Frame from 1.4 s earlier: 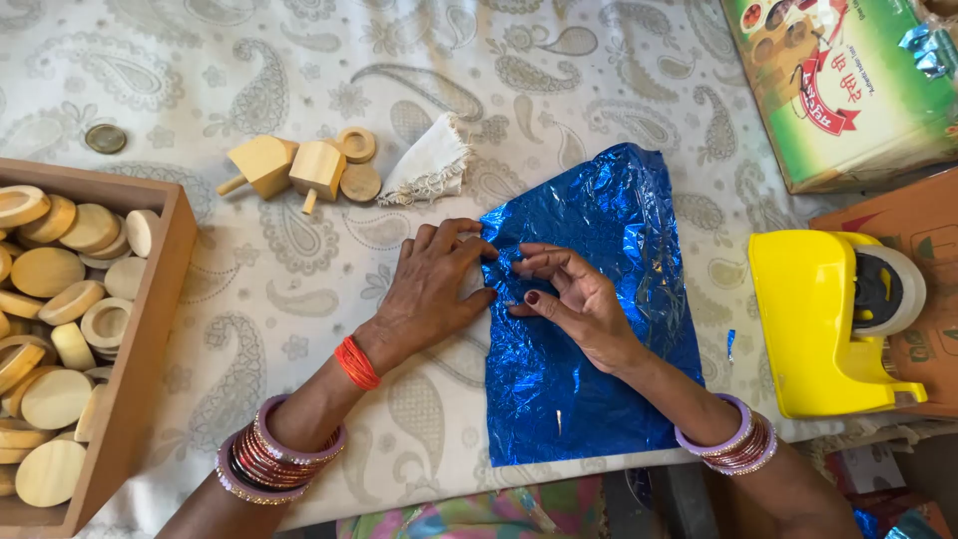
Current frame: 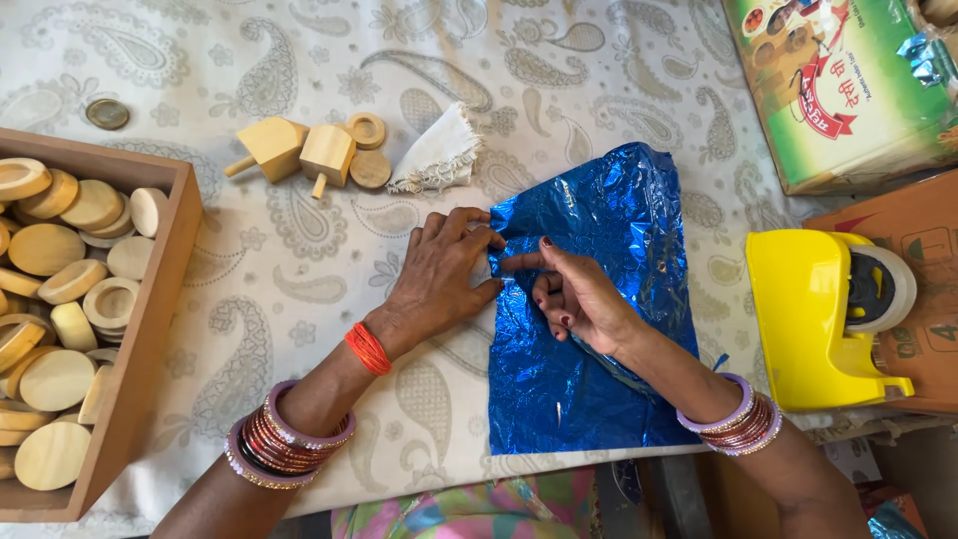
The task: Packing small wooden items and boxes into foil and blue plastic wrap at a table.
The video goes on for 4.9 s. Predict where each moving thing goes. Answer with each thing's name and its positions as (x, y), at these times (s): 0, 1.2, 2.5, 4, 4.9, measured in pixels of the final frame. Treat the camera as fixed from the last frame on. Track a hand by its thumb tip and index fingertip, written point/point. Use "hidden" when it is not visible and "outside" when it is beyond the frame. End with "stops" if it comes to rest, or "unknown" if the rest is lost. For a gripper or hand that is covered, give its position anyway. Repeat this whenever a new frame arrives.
left hand: (495, 291)/(497, 248) (491, 291)/(497, 248) (489, 303)/(492, 263) (493, 274)/(489, 265) (490, 279)/(486, 269)
right hand: (550, 240)/(508, 267) (509, 277)/(502, 267) (503, 290)/(504, 269) (501, 295)/(521, 270) (502, 296)/(514, 292)

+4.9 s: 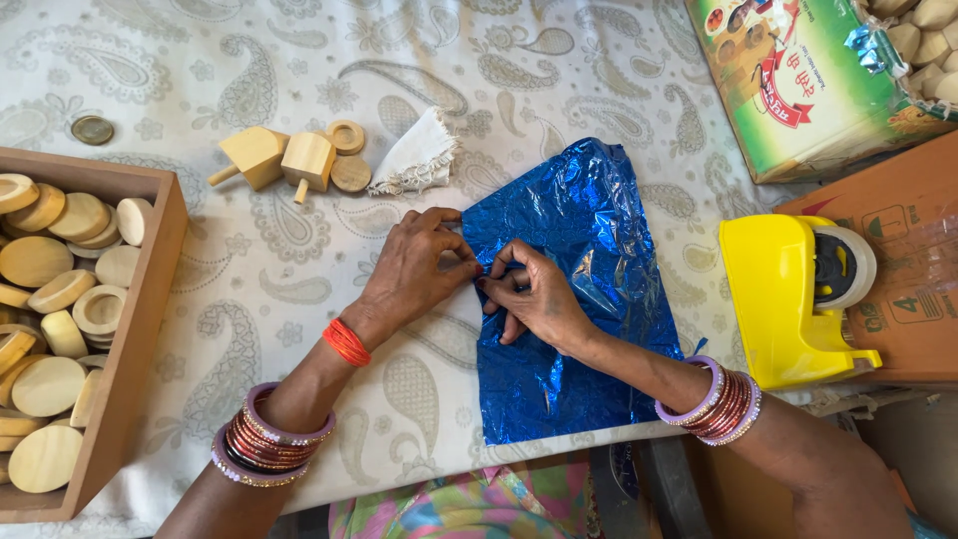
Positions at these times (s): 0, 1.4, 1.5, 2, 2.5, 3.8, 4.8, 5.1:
blue and silver foil sheet: (572, 293) (573, 297) (576, 296) (586, 305) (582, 314) (666, 49) (592, 279) (578, 330)
left hand: (471, 270)/(467, 260) (487, 267)/(464, 212) (483, 263)/(465, 209) (470, 252)/(480, 236) (474, 254)/(485, 242) (545, 23)/outside (481, 316)/(513, 310) (511, 272)/(487, 258)
right hand: (483, 285)/(495, 281) (486, 286)/(504, 270) (489, 288)/(504, 272) (522, 398)/(513, 318) outside/(499, 484) (788, 77)/(817, 56) (551, 406)/(523, 353) (531, 467)/(490, 410)

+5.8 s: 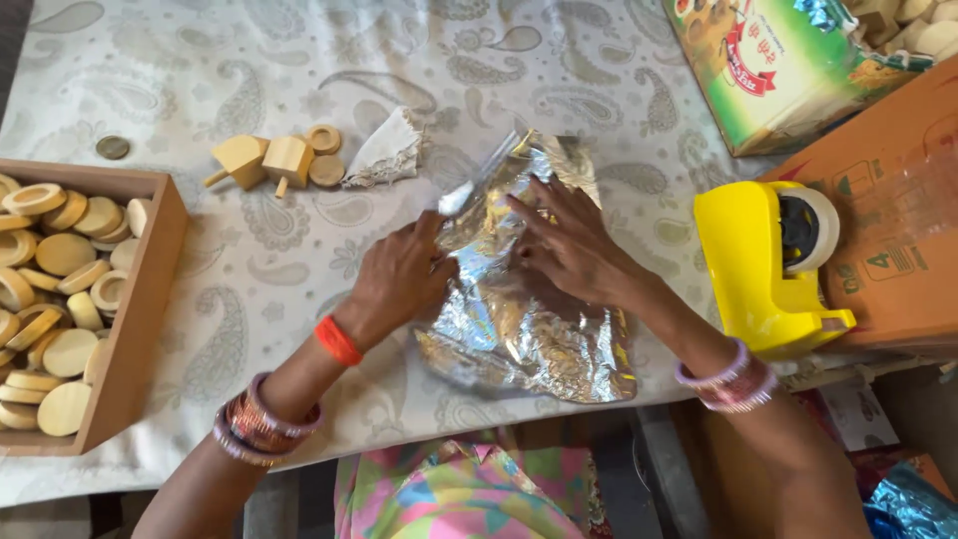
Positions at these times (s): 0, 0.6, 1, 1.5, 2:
blue and silver foil sheet: (524, 281) (530, 267) (508, 274) (503, 261) (491, 275)
left hand: (453, 261)/(440, 223) (549, 327)/(553, 306) (469, 299)/(474, 243) (472, 281)/(478, 220) (435, 240)/(425, 180)
right hand: (522, 255)/(508, 200) (491, 241)/(492, 211) (462, 181)/(461, 166) (455, 187)/(444, 119) (493, 162)/(491, 104)

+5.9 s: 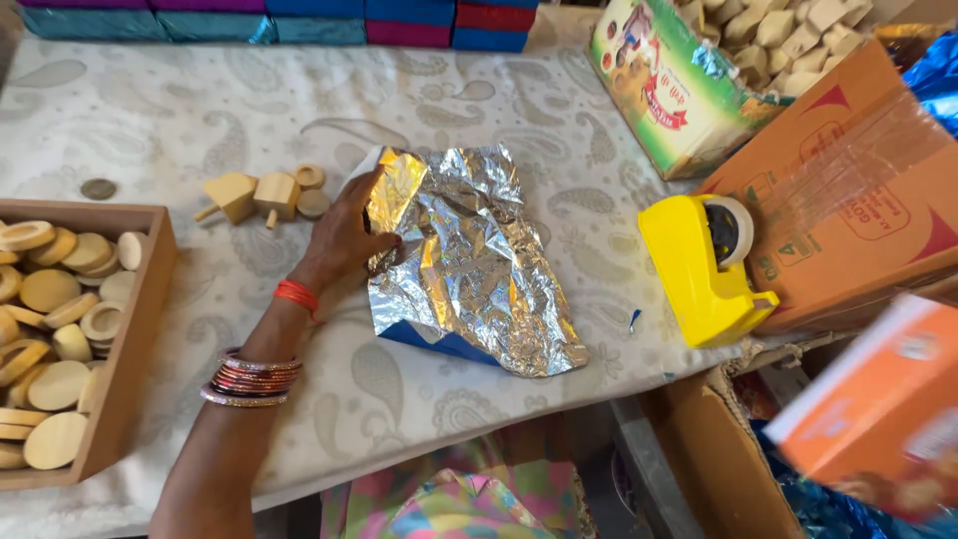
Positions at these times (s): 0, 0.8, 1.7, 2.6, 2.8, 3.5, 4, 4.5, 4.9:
orange printed box lid: hidden (442, 245) (453, 233) (548, 130) (529, 154) (539, 150) stops
white box tray: hidden (441, 273) hidden (440, 240) stops
wooden spinning top: (275, 193) (275, 193) (275, 193) (275, 193) (275, 193) (253, 184) (259, 200) (277, 176) (431, 216)
left hand: (396, 241)/(376, 166) (384, 234)/(362, 157) (385, 236)/(365, 162) (376, 229)/(356, 158) (377, 221)/(352, 163) (385, 222)/(370, 192) (371, 224)/(358, 193) (376, 222)/(369, 188) (376, 225)/(355, 170)

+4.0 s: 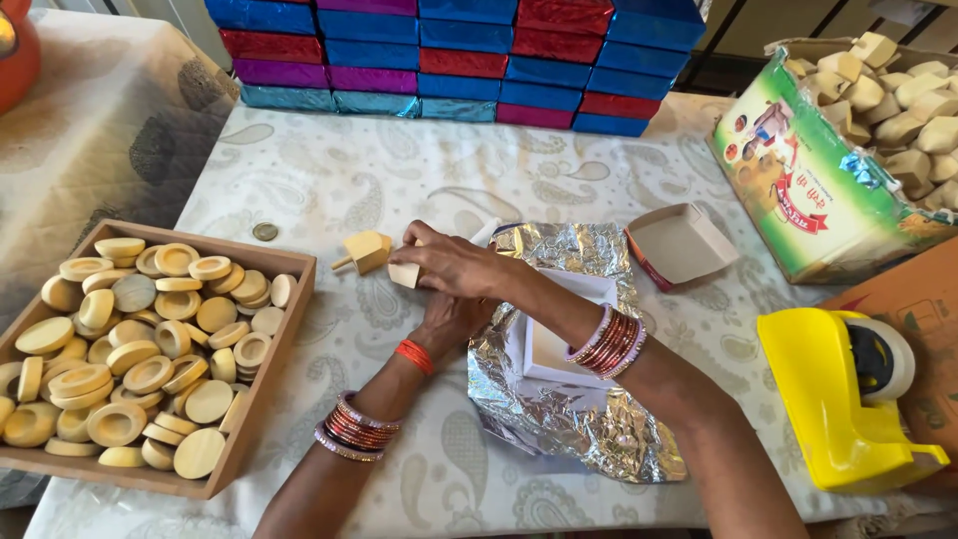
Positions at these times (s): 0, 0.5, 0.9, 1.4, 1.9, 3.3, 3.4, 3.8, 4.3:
wooden spinning top: (406, 271) (427, 254) (563, 308) (550, 301) stops
wooden spinning top: (365, 250) (365, 250) (365, 250) (365, 250) (365, 250) (566, 334) (574, 340) (559, 353) (553, 356)
left hand: (492, 296)/(486, 266) (497, 296)/(497, 263) (501, 301)/(489, 247) stops
right hand: (422, 288)/(391, 261) (429, 293)/(408, 240) (550, 336)/(546, 284) (566, 331)/(553, 279) (554, 323)/(544, 280) (579, 354)/(544, 311) (593, 361)/(550, 324) (590, 357)/(546, 360) (581, 365)/(551, 333)

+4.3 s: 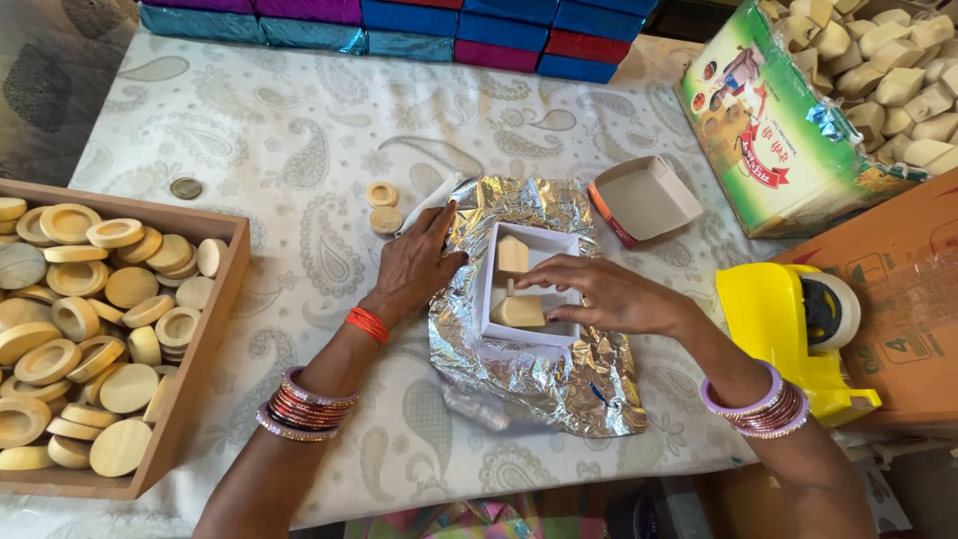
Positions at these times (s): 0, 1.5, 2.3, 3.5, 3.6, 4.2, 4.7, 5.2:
round wooden disc: (382, 195) (382, 195) hidden (656, 277) (654, 277) (548, 250) (547, 263) (547, 263)
round wooden disc: (385, 220) (385, 220) (385, 220) (385, 220) (385, 220) (534, 268) (659, 309) (604, 269)
left hand: (464, 260)/(449, 201) (465, 257)/(450, 199) (455, 254)/(443, 219) (468, 259)/(458, 202) stops
right hand: (549, 320)/(518, 288) (566, 272)/(553, 224) (362, 235)/(341, 178) (653, 298)/(652, 266) (652, 291)/(651, 259) (552, 275)/(554, 252) (646, 294)/(645, 261) (599, 286)/(610, 260)

